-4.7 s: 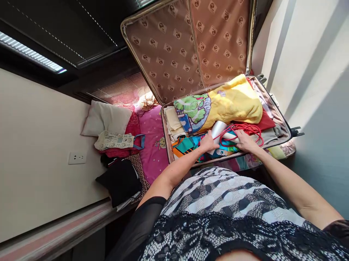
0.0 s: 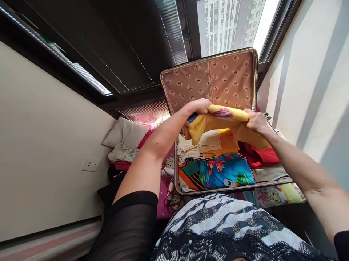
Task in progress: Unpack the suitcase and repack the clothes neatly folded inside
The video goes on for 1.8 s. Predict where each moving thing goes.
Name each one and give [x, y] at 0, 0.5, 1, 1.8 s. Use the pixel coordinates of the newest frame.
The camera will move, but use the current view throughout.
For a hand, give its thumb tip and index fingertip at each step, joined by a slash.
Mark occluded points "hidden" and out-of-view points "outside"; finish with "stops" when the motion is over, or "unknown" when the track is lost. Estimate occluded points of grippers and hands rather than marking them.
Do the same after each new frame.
yellow cartoon blanket: [224, 122] [165, 120] [130, 196] [112, 195]
left hand: [204, 112]/[209, 111] [145, 134]/[143, 124] unknown
right hand: [244, 121]/[242, 113] [165, 110]/[170, 100] [122, 187]/[118, 180] [138, 186]/[128, 184]

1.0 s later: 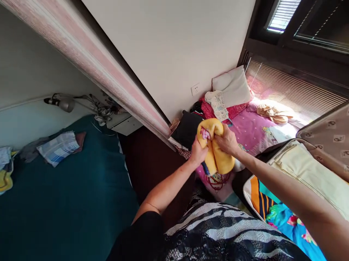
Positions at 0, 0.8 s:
yellow cartoon blanket: [214, 147] [190, 123]
right hand: [217, 136]/[216, 126] [210, 140]/[205, 130]

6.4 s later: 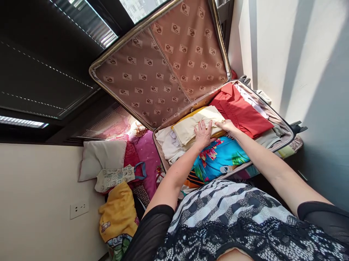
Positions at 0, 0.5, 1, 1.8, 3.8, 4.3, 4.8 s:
left hand: [216, 139]/[210, 121] [194, 121]/[192, 120] [196, 123]/[191, 121] [199, 126]/[193, 122] [190, 126]/[187, 121] [189, 127]/[187, 123] [194, 133]/[189, 126]

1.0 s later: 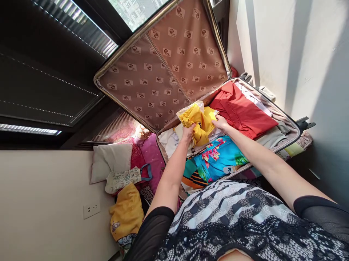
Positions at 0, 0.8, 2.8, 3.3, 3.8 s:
left hand: [197, 123]/[192, 122] [200, 126]/[194, 122] [191, 127]/[188, 122] [191, 128]/[188, 124] [195, 133]/[191, 127]
right hand: [209, 122]/[211, 121] [214, 124]/[215, 122] [221, 128]/[224, 122] [211, 130]/[213, 129] [204, 127]/[203, 129]

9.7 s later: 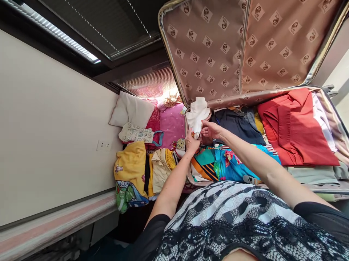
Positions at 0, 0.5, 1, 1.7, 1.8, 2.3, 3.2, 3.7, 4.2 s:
white printed T-shirt: [197, 118] [175, 107] [130, 138] [157, 173] stops
stack of off-white and pink striped clothes: [198, 130] [184, 129] [141, 151] hidden hidden hidden hidden hidden hidden
bundle of blue floral and striped clothes: [240, 164] [240, 164] [240, 164] [240, 164] [240, 164] [251, 163] [253, 174] [254, 174] [257, 174]
left hand: [198, 136]/[193, 125] [168, 128]/[168, 119] [124, 174]/[121, 159] [160, 176]/[160, 167] [171, 167]/[173, 159] [247, 166]/[247, 145] [246, 177]/[250, 173] [243, 177]/[250, 176] [243, 172]/[253, 162]
right hand: [199, 121]/[201, 126] [220, 130]/[218, 130] [228, 143]/[226, 142] [248, 152]/[247, 150] [268, 155]/[269, 152] [292, 175]/[293, 171] [292, 178]/[292, 174] [274, 184]/[269, 164] [270, 187]/[266, 171]

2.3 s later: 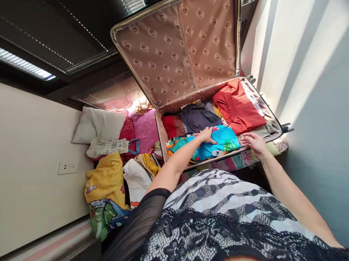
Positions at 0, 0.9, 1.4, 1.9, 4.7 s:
bundle of blue floral and striped clothes: [218, 141] [220, 148] [220, 148] [223, 147] [175, 154]
left hand: [216, 144]/[213, 128] [215, 153]/[218, 149] [214, 153]/[219, 151] [213, 150]/[219, 140] unknown
right hand: [242, 138]/[243, 135] [243, 140]/[244, 139] [234, 150]/[228, 136] [232, 153]/[227, 142] [171, 160]/[173, 148]

